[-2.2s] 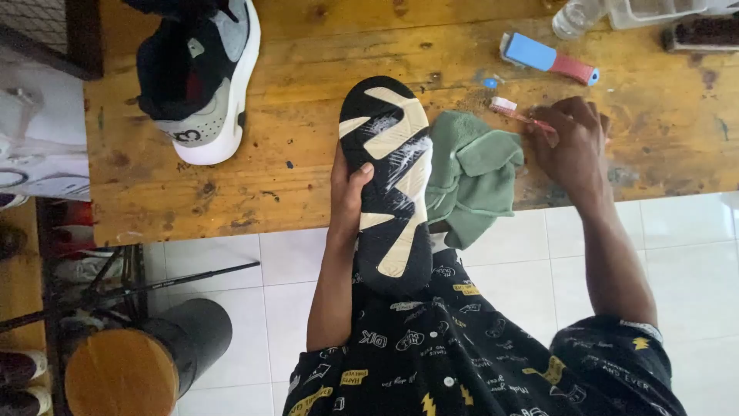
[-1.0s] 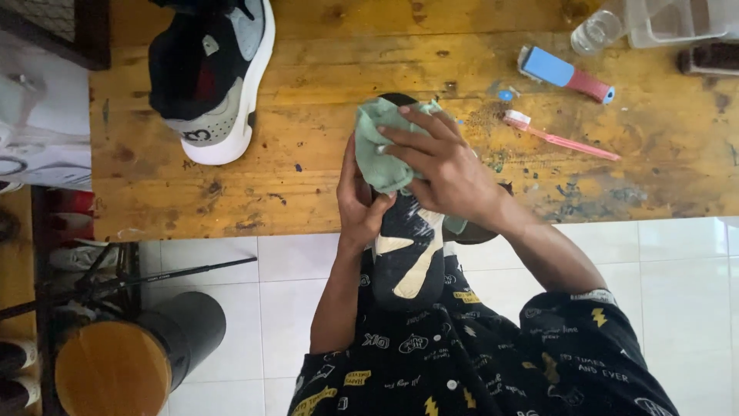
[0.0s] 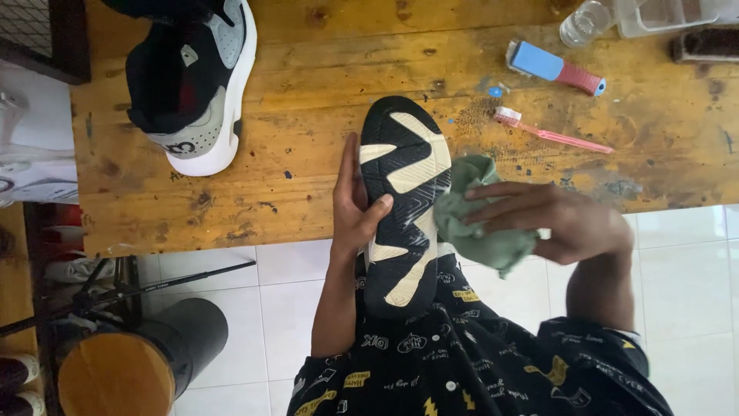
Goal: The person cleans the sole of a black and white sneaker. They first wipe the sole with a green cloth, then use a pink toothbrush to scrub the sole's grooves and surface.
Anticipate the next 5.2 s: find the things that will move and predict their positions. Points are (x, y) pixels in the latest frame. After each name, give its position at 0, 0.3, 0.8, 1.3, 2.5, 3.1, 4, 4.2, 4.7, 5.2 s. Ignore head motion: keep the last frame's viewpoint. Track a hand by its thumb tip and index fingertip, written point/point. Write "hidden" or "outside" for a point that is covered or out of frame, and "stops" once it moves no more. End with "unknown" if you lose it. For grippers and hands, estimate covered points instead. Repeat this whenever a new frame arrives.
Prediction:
black and white sneaker with cream-patterned sole: (403, 206) (397, 205) (386, 203) (385, 205) (364, 216) (367, 239) (361, 230) (362, 236) (364, 237) (354, 237)
green cloth: (479, 216) (455, 193) (440, 208) (484, 198) (424, 253) (437, 263) (447, 210) (467, 209) (439, 202) (437, 226)
left hand: (388, 195)/(350, 137) (385, 195)/(362, 137) (372, 180)/(341, 141) (365, 183)/(340, 140) (393, 243)/(289, 212) (400, 279)/(297, 251) (371, 261)/(278, 237) (377, 259)/(274, 237) (386, 260)/(278, 248) (396, 257)/(283, 260)
right hand: (503, 249)/(475, 233) (453, 218)/(455, 174) (410, 264)/(404, 248) (520, 203)/(518, 195) (400, 294)/(456, 205) (435, 270)/(427, 202) (452, 203)/(470, 205) (468, 203)/(514, 183) (430, 249)/(418, 229) (440, 191)/(416, 168)

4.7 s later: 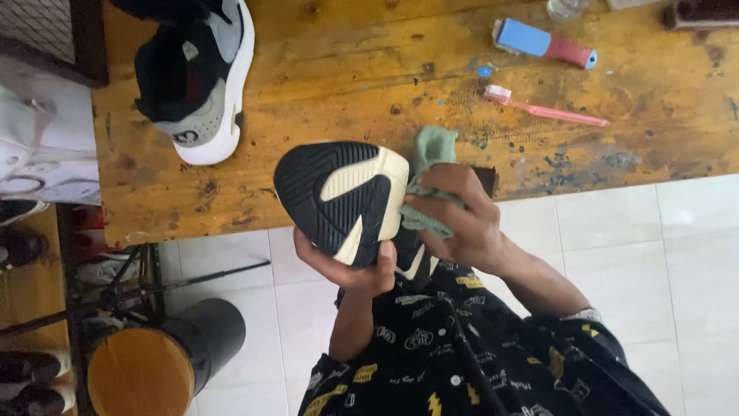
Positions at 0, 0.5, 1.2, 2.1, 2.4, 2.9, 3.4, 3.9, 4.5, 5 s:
black and white sneaker with cream-patterned sole: (356, 210) (346, 210) (352, 209) (357, 205) (368, 205) (365, 202) (344, 215) (341, 208) (369, 187) (399, 225)
green cloth: (432, 179) (432, 202) (451, 179) (422, 209) (437, 201) (442, 186) (453, 175) (432, 179) (396, 201) (419, 172)
left hand: (377, 232)/(274, 222) (387, 228)/(278, 233) (355, 215)/(278, 198) (386, 225)/(290, 210) (388, 224)/(290, 198) (393, 228)/(294, 193) (357, 235)/(263, 217) (373, 230)/(269, 209) (404, 233)/(329, 199) (420, 261)/(369, 209)
right hand: (420, 221)/(407, 200) (427, 162)/(405, 144) (465, 160)/(453, 155) (395, 241)/(424, 155) (428, 198)/(429, 154) (426, 235)/(412, 224) (463, 201)/(448, 174) (409, 234)/(395, 228) (361, 292)/(353, 204) (411, 151)/(401, 123)

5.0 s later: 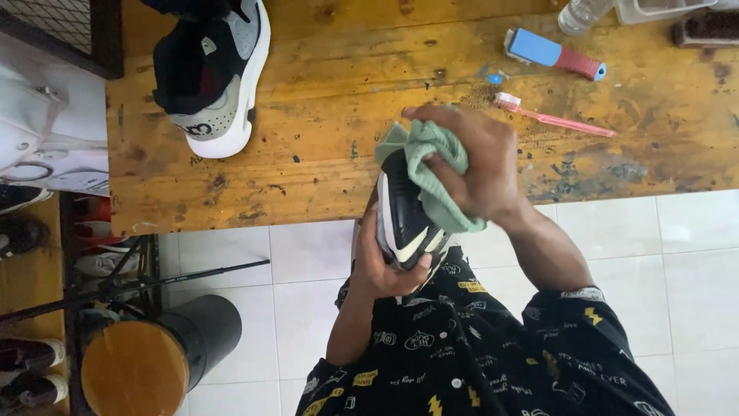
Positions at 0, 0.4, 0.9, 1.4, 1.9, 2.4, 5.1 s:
black and white sneaker with cream-patterned sole: (406, 222) (405, 211) (378, 179) (361, 186) (387, 196) (388, 201) (400, 193)
green cloth: (432, 168) (477, 139) (441, 208) (424, 131) (440, 117) stops
left hand: (427, 258)/(378, 205) (406, 247)/(351, 189) (376, 201)/(312, 145) (336, 195)/(305, 161) (377, 223)/(318, 153) (380, 241)/(313, 167) (380, 183)/(351, 135)
right hand: (424, 148)/(415, 119) (492, 117)/(519, 98) (438, 214)/(433, 192) (424, 160)/(425, 132) (445, 219)/(446, 194) (451, 227)/(453, 211) unknown

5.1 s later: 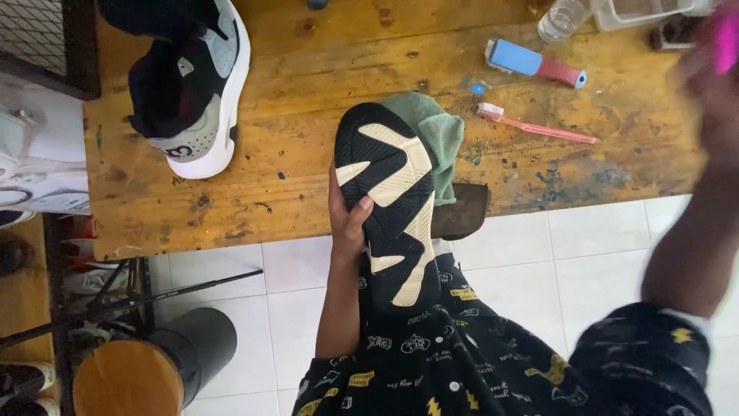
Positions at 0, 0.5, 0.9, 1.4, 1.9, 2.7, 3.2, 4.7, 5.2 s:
bright pink-handled metal pick: hidden (434, 113) (433, 156) (436, 148) (448, 160) (460, 143) (462, 151) (479, 169) (475, 173)

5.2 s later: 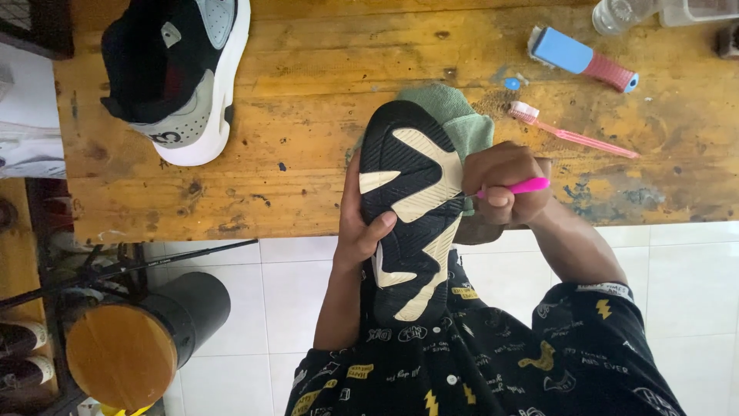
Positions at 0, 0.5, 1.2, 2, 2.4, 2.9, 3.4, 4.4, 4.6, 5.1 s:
right hand: (493, 200)/(491, 199) (496, 184)/(488, 186) (490, 194)/(484, 190) (477, 211)/(474, 195) (487, 214)/(481, 200) (481, 206)/(475, 187) (479, 205)/(473, 188) (486, 193)/(481, 183) (483, 194)/(479, 184) (486, 186)/(483, 176)

